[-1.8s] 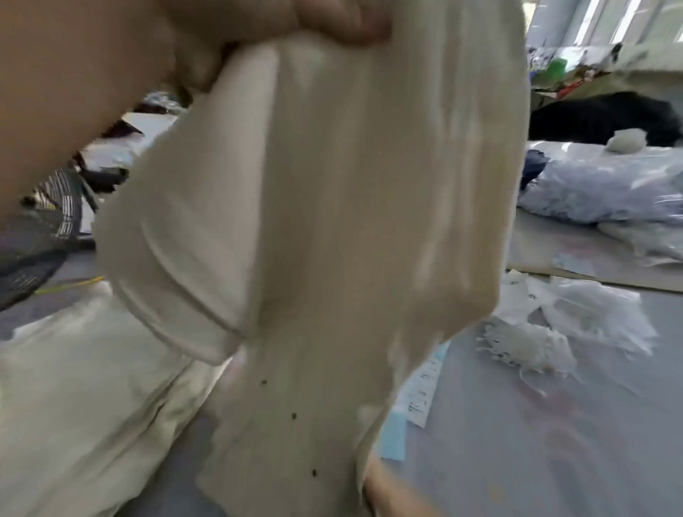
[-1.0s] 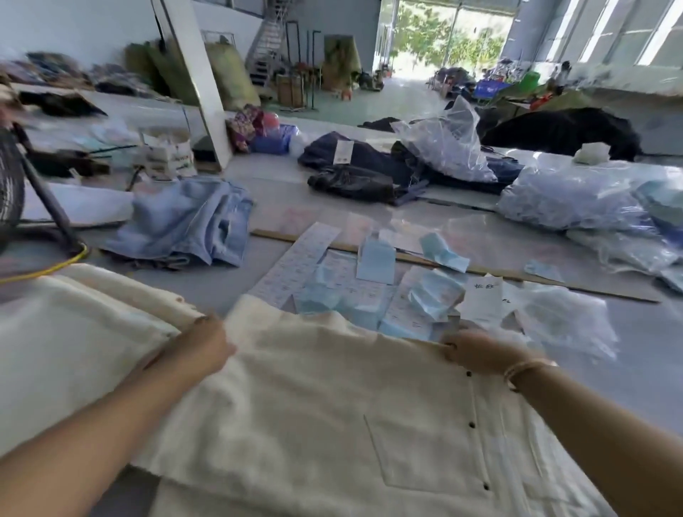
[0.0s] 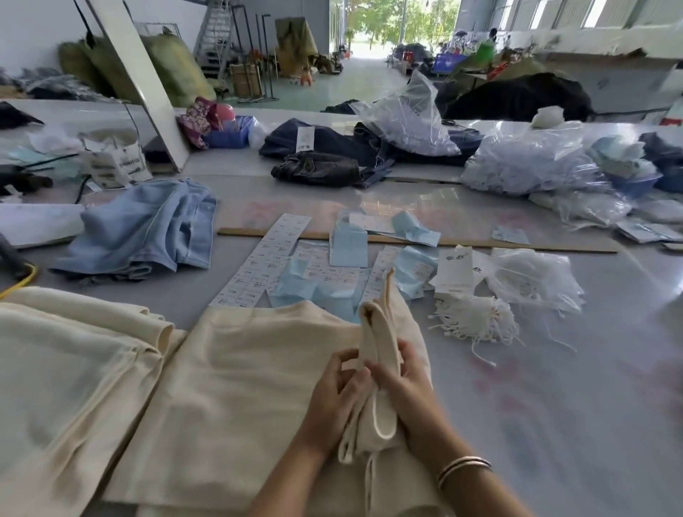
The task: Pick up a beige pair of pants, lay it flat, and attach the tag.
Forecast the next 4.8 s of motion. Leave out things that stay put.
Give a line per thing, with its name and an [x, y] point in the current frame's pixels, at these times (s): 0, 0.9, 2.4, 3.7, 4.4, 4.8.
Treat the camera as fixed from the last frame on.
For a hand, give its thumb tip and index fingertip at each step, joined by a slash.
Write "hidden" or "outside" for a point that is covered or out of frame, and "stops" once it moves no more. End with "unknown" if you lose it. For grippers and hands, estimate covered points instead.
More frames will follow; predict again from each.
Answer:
beige pants with riveted back pocket: [293, 405] [292, 409] [331, 404] stops
white printed hang tag: [455, 270] [455, 270] [454, 269] [350, 360] [344, 355] [344, 355]
left hand: [371, 370]/[368, 357] [382, 375]/[373, 351] [385, 394]/[396, 374] [340, 327]/[340, 311] [376, 340]/[379, 327] [380, 345]/[385, 333]
right hand: [362, 364]/[372, 342] [385, 388]/[367, 343] [453, 295]/[448, 283] [369, 332]/[364, 327] [395, 318]/[395, 324] [393, 325]/[393, 325]

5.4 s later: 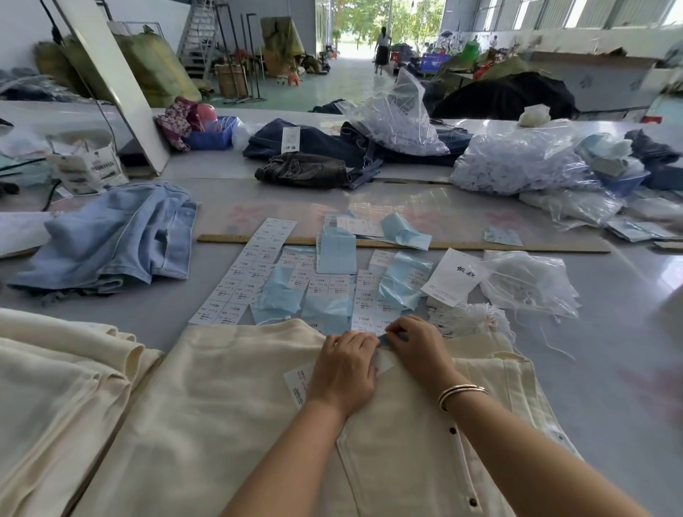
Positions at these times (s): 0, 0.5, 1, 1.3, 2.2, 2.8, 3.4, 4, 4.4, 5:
white printed hang tag: [333, 374] [335, 375] [334, 374] [355, 348] [372, 391] [366, 388] [383, 404] [381, 413] stops
small white label sticker: hidden hidden [413, 309] [449, 294] [371, 378] [367, 387] [384, 404] [378, 405] stops
white tag string: hidden hidden hidden hidden hidden hidden hidden [436, 307] [413, 311] [424, 313]
left hand: [371, 362]/[376, 352] [369, 361]/[376, 352] [365, 357]/[372, 337] [348, 315]/[352, 304] [346, 356]/[358, 349] [361, 358]/[351, 347] [380, 379]/[361, 332] [400, 316]/[392, 289] [417, 312]/[409, 318] [365, 297]/[367, 315]
right hand: [387, 335]/[388, 333] [380, 339]/[386, 341] [426, 303]/[420, 305] [463, 296]/[455, 302] [385, 387]/[379, 382] [368, 415]/[362, 404] [420, 321]/[423, 316] [420, 309]/[419, 310] [416, 320]/[415, 319] [437, 333]/[421, 327]

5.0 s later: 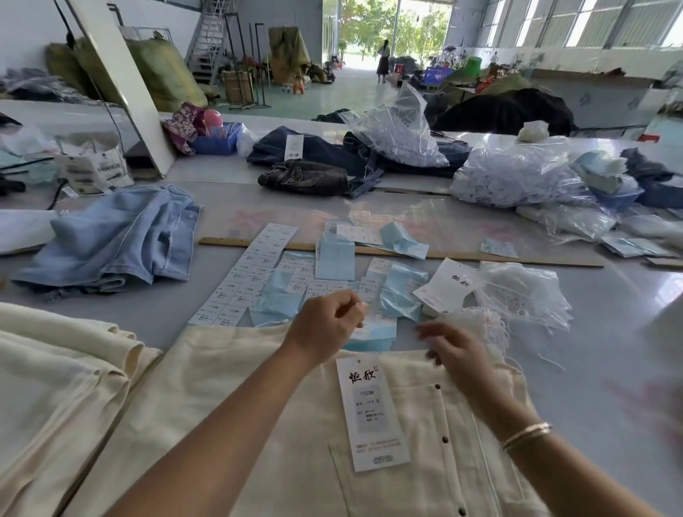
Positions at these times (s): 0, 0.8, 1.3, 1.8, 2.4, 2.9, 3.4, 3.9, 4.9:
white printed hang tag: [372, 413] [373, 416] [350, 392] [355, 397] [363, 415] [373, 425] [376, 426] [396, 408] [434, 455]
small white label sticker: [369, 407] [374, 417] hidden hidden hidden hidden hidden hidden [432, 452]
white tag string: [418, 320] [434, 322] [387, 349] [369, 351] [370, 355] [363, 354] [372, 352] [396, 327] [413, 366]
left hand: [362, 303]/[362, 320] [386, 377]/[355, 370] [326, 366]/[332, 374] [337, 379]/[341, 354] [347, 388]/[364, 356] [360, 359]/[364, 350] [369, 351]/[372, 357] [393, 324]/[389, 326] [414, 354]/[411, 358]
right hand: [431, 340]/[415, 334] [436, 313]/[426, 298] [387, 354]/[382, 348] [371, 342]/[366, 353] [375, 347]/[373, 363] [368, 355]/[371, 363] [372, 349]/[375, 353] [401, 330]/[394, 320] [413, 358]/[412, 361]

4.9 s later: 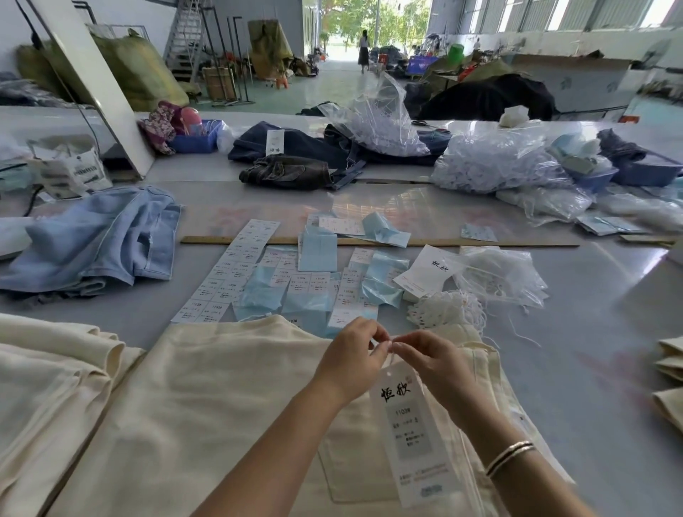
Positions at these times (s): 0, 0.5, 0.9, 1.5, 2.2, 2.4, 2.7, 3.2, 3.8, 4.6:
white printed hang tag: [411, 432] [454, 432] [473, 435] [460, 442] [441, 395] [439, 399] [440, 404] [448, 399] [475, 416] [461, 419]
small white label sticker: [409, 430] [455, 432] [474, 434] [463, 435] [440, 396] [440, 400] [441, 404] [457, 409] [476, 416] [462, 415]
white tag string: [390, 350] [463, 347] [476, 343] [453, 338] [447, 327] [464, 332] [459, 323] [454, 319] [457, 331] [453, 332]
left hand: [391, 338]/[388, 342] [440, 335]/[440, 339] [466, 338]/[464, 336] [449, 333]/[457, 328] [414, 307]/[424, 313] [436, 307]/[448, 313] [448, 319]/[451, 326] [442, 319]/[451, 321] [444, 328]/[448, 330] [446, 333]/[424, 323]
right hand: [389, 341]/[388, 344] [469, 336]/[465, 340] [480, 341]/[477, 344] [455, 342]/[452, 337] [499, 347]/[488, 326] [496, 350]/[477, 324] [462, 333]/[458, 315] [455, 315]/[451, 303] [460, 327]/[460, 328] [455, 326]/[447, 324]

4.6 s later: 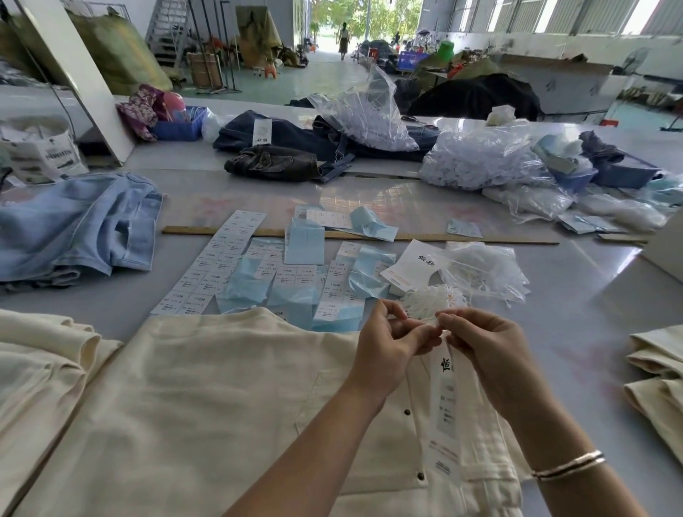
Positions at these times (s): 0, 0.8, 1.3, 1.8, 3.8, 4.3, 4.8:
beige folded pants: [37, 384] [37, 384] [37, 384] [37, 384] hidden hidden [268, 395]
white tag string: [439, 325] [438, 326] [426, 335] hidden hidden hidden hidden
left hand: [431, 326]/[410, 316] [433, 324]/[410, 315] [427, 338]/[406, 327] [124, 391]/[105, 360] unknown
right hand: [441, 319]/[433, 317] [433, 318]/[429, 319] [426, 332]/[422, 333] [455, 325]/[445, 314] unknown

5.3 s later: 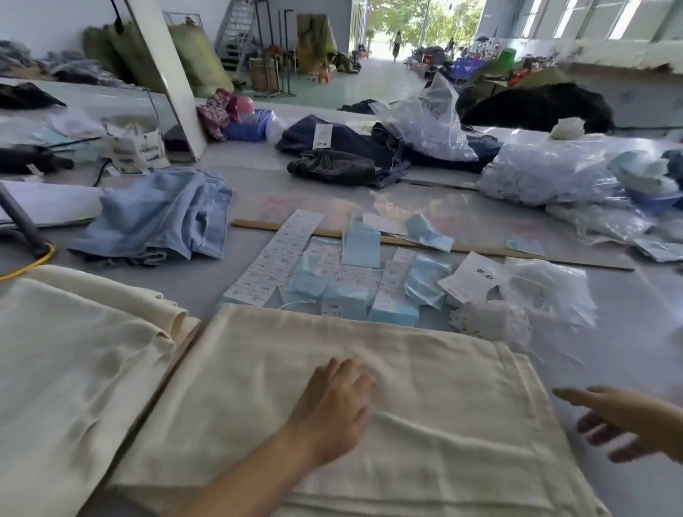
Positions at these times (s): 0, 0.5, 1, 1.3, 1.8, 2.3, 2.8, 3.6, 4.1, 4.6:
beige folded pants: [341, 410] [302, 411] [286, 412] [285, 413] [282, 411] [283, 409] [286, 410] [334, 403] stops
left hand: [369, 410]/[372, 391] [361, 345]/[409, 366] [368, 428]/[388, 390] [364, 415]/[383, 400] [357, 413]/[380, 387] [362, 397]/[373, 388] [369, 418]/[388, 401] [427, 400]/[439, 378] [416, 407]/[428, 391] [358, 330]/[372, 330]
right hand: [551, 407]/[577, 421] [398, 352]/[380, 355] [341, 396]/[372, 404] [397, 387]/[378, 382] [414, 394]/[419, 366] [392, 380]/[398, 365] [425, 396]/[403, 377] [496, 293]/[489, 291] [469, 284]/[467, 291] [403, 308]/[395, 309]

